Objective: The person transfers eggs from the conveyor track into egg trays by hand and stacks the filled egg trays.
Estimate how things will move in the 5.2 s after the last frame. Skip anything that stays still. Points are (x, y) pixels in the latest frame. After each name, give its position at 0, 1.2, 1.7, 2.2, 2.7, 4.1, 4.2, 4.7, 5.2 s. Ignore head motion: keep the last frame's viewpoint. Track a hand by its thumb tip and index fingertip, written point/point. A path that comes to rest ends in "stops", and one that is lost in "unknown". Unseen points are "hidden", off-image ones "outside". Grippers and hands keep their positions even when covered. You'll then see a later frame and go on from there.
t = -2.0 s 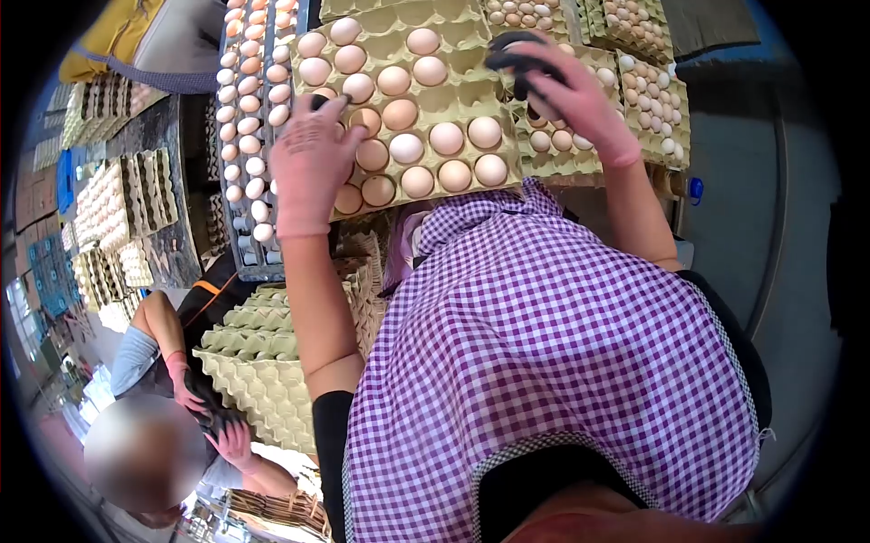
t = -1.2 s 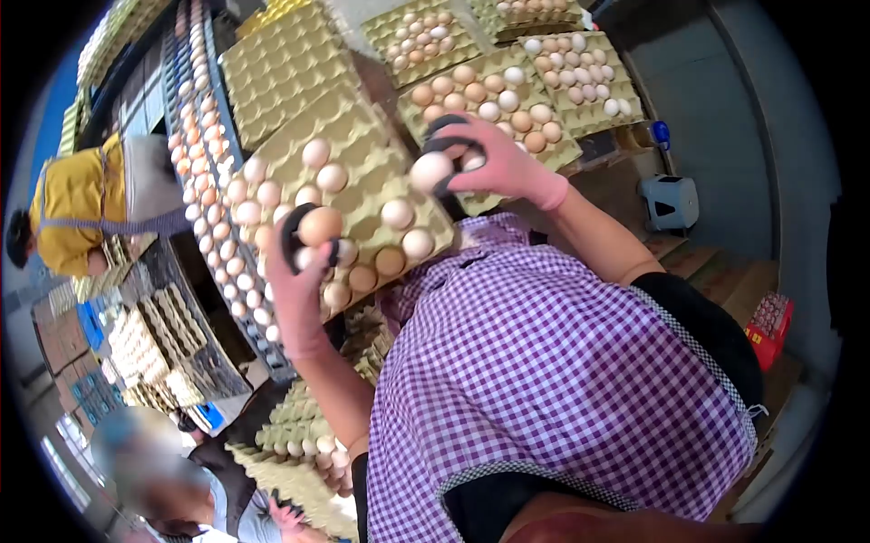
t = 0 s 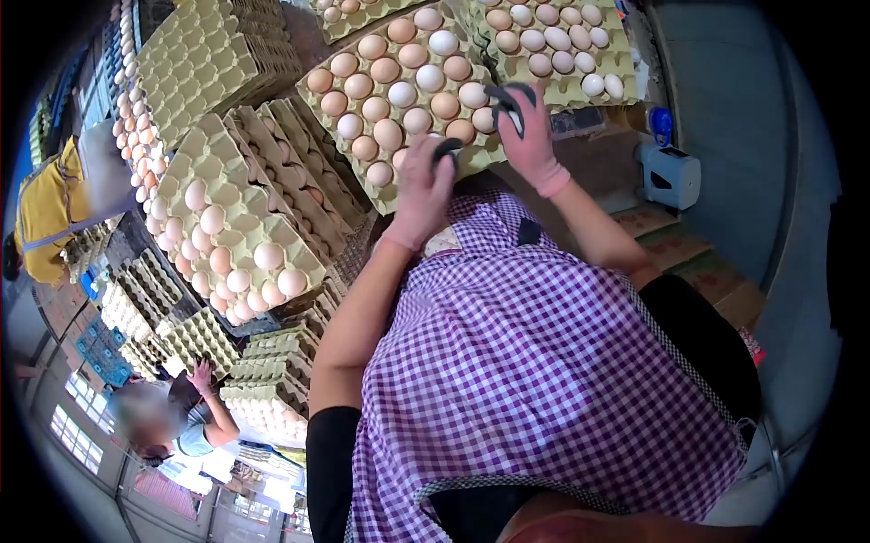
brown egg: hidden (155, 337) (168, 293) (180, 319) (192, 345) (366, 187) (372, 198) (372, 198) hidden
handful of pale eggs: hidden (172, 350) (179, 327) (185, 309) (191, 309) (393, 175) (396, 185) (396, 185) hidden
left hand: (446, 158)/(450, 143) (220, 337)/(202, 308) (178, 280)/(164, 270) (171, 316)/(163, 305) (183, 336)/(175, 319) (390, 219)/(380, 203) (390, 221)/(381, 199) (361, 317)/(353, 274) (204, 290)/(179, 286)
right hand: (496, 115)/(500, 85) (287, 209)/(259, 183) (181, 281)/(161, 266) (199, 300)/(181, 292) (183, 295)/(180, 277) (404, 217)/(387, 203) (411, 212)/(393, 200) (339, 175)/(323, 150) (167, 254)/(139, 233)

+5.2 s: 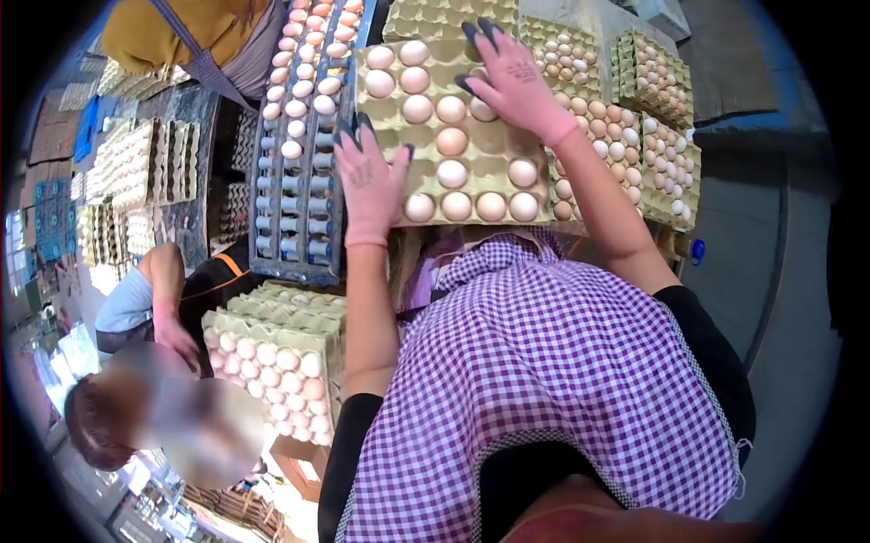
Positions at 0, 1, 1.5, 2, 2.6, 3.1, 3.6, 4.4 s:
pair of pale eggs: (416, 95) (417, 92) (376, 178) (327, 190) (321, 199) hidden hidden hidden
handful of brown and pale eggs: (466, 109) (457, 103) (460, 90) (350, 104) (335, 125) (330, 115) hidden hidden
handful of pale and tan eggs: hidden hidden hidden hidden hidden (438, 70) (437, 70) (511, 109)
left hand: (404, 152)/(361, 128) (419, 111)/(418, 87) (410, 206)/(398, 171) (347, 211)/(322, 188) (323, 196)/(290, 191) (384, 206)/(337, 182) (360, 233)/(338, 218) (400, 85)/(379, 66)
right hand: (469, 81)/(472, 40) (455, 103)/(452, 81) (464, 101)/(447, 89) (364, 118)/(335, 89) (333, 119)/(332, 100) (409, 33)/(408, 11) (442, 85)/(445, 69) (518, 134)/(514, 101)

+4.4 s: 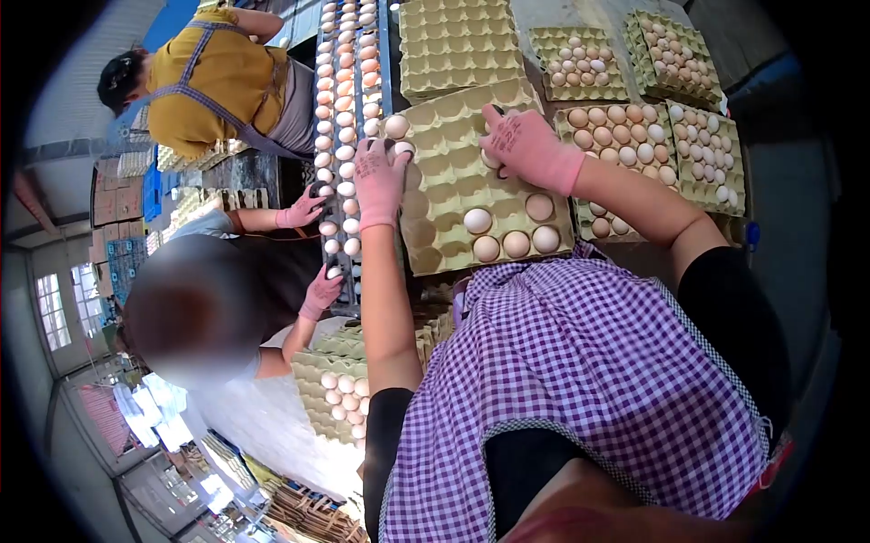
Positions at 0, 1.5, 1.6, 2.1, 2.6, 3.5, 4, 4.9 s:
handful of pale eggs: (398, 140) (372, 299) (375, 294) hidden hidden hidden hidden hidden
handful of pale and tan eggs: (493, 149) (367, 275) (373, 270) (370, 259) hidden hidden hidden hidden
pair of pale eggs: (481, 235) (481, 235) (481, 235) (481, 235) (481, 235) (465, 259) (412, 287) (367, 323)
pair of pale eggs: (542, 223) (542, 223) (542, 223) (542, 223) (542, 223) (543, 245) (526, 207) (331, 295)
left hand: (404, 154)/(383, 143) (380, 294)/(364, 297) (383, 289)/(369, 293) (329, 267)/(322, 273) (390, 251)/(364, 239) (467, 270)/(456, 252) (402, 285)/(406, 263) (373, 321)/(354, 326)
right hand: (505, 169)/(493, 142) (373, 278)/(359, 267) (378, 273)/(367, 263) (345, 254)/(328, 253) (543, 157)/(532, 124) (548, 248)/(550, 222) (521, 195)/(500, 184) (336, 306)/(331, 287)

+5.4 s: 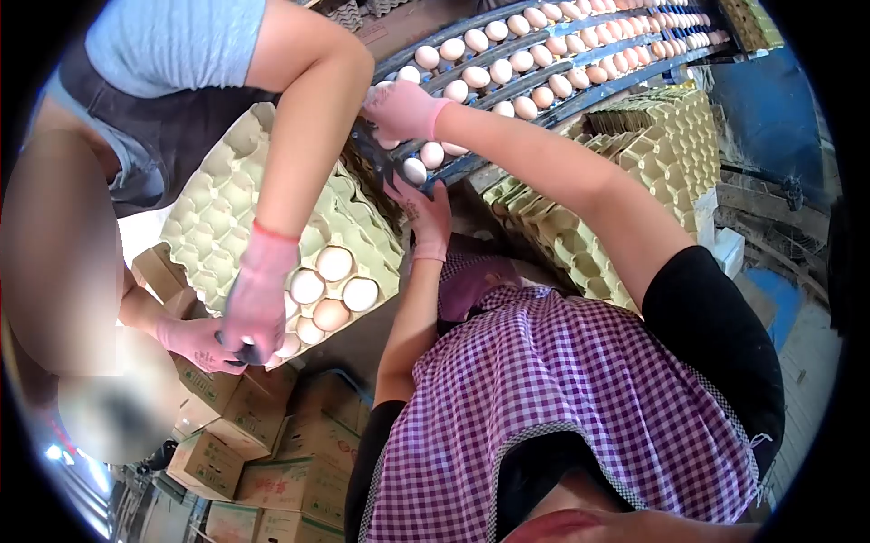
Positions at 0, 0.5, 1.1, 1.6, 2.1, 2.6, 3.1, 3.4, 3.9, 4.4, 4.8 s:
green pulp egg tray: (585, 244) (585, 244) (615, 213) (612, 211) (617, 210) (605, 211) (609, 253) (606, 241) (633, 277) (604, 254) (628, 253)
light brown egg: (603, 290) (603, 290) (602, 300) (644, 203) (602, 212) (602, 206) (671, 283) (676, 322) (642, 301) hidden hidden
left hand: (438, 182)/(393, 165) (471, 206)/(428, 181) (587, 253)/(592, 242) (585, 260)/(590, 234) (579, 262)/(584, 236) (575, 255)/(577, 233) (573, 268)/(587, 248) (568, 258)/(579, 234) (584, 289)/(594, 252) (414, 201)/(390, 186) (498, 215)/(477, 186)
right hand: (386, 125)/(372, 122) (566, 142)/(559, 101) (581, 310)/(606, 288) (593, 233)/(605, 208) (593, 199)/(587, 180) (599, 176)/(575, 170) (687, 285)/(669, 248) (677, 326)/(677, 296) (624, 306)/(647, 283) (596, 300)/(622, 272) (597, 314)/(627, 280)

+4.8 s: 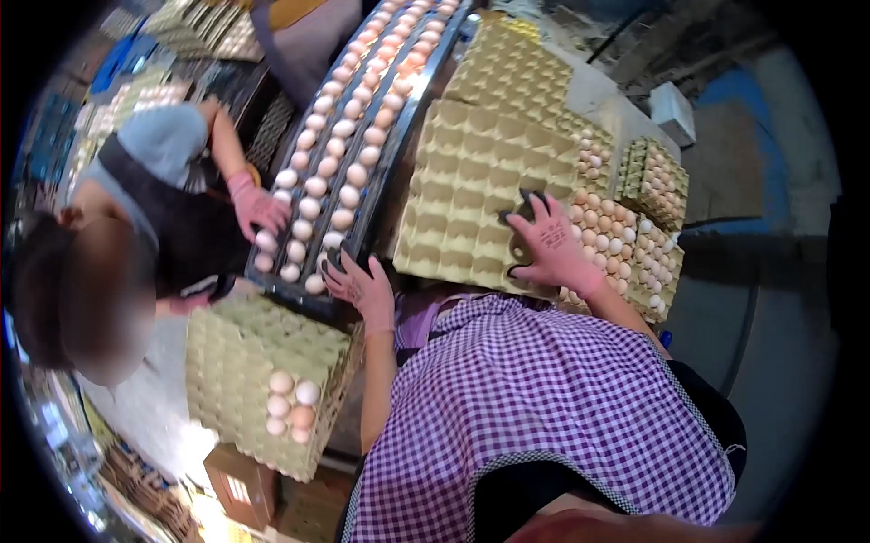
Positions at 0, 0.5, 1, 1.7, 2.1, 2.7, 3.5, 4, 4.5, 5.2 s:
green pulp egg tray: (487, 193) (554, 52) (535, 90) (555, 90) (539, 89) (658, 224) (619, 256) (613, 256) (623, 254) (623, 254)
brown and white egg pair: hidden (566, 178) (566, 178) (566, 178) (566, 178) (566, 178) (566, 178) (566, 178) (567, 173) (616, 163)
left hand: (371, 257)/(337, 249) (365, 271)/(333, 266) (386, 272)/(356, 258) (433, 238)/(406, 213) (429, 234)/(403, 213) (438, 235)/(409, 212) (436, 237)/(406, 211) (430, 236)/(401, 215) (434, 236)/(405, 213) (500, 178)/(487, 146)
right hand: (516, 271)/(512, 216) (574, 99)/(576, 58) (543, 114)/(549, 83) (557, 144)/(571, 120) (538, 140)/(534, 98) (642, 301)/(660, 266) (583, 308)/(596, 282) (598, 272)/(615, 254) (580, 171)/(577, 151) (616, 162)/(599, 138)

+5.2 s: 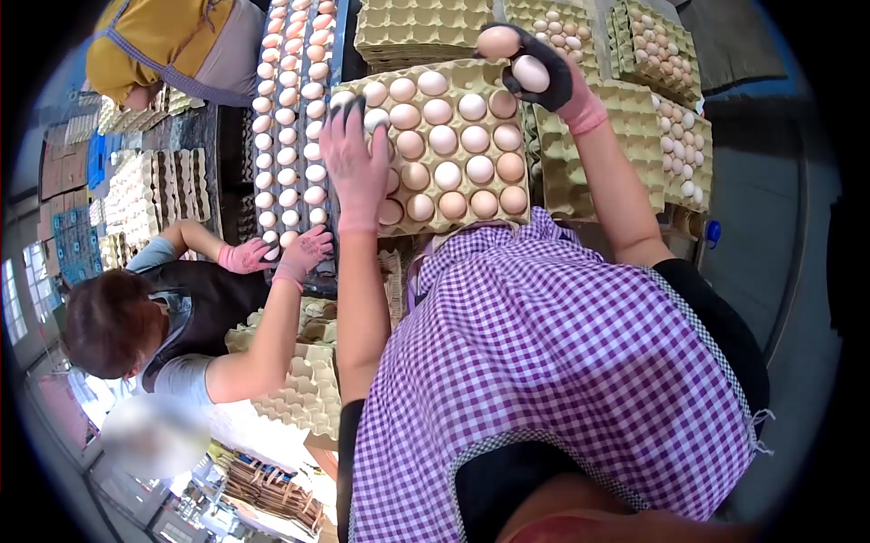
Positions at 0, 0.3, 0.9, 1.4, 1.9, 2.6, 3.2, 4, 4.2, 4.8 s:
brown and white egg pair: (514, 58) (571, 97) (587, 99) (619, 126) (594, 124) (594, 124) hidden hidden hidden hidden
pair of pale eggs: hidden hidden (360, 97) (360, 97) (360, 97) (363, 93) (351, 132) (308, 279) (290, 283) hidden
pair of pale eggs: hidden hidden (417, 85) (417, 85) (417, 85) (411, 86) (386, 119) (285, 268) (275, 274) (275, 274)
left hand: (386, 128)/(360, 102) (406, 105)/(388, 81) (397, 180)/(380, 158) (316, 209)/(291, 202) (335, 110)/(313, 92) (383, 99)/(372, 79) (364, 139)/(355, 113) (311, 274)/(299, 275) (291, 280)/(279, 280) (268, 279)/(266, 289)
right hand: (520, 54)/(494, 32) (580, 87)/(558, 66) (588, 82)/(582, 75) (610, 106)/(627, 94) (419, 82)/(412, 58) (406, 93)/(414, 77) (394, 118)/(383, 97) (298, 264)/(281, 253) (281, 255)/(268, 248) (270, 267)/(257, 267)

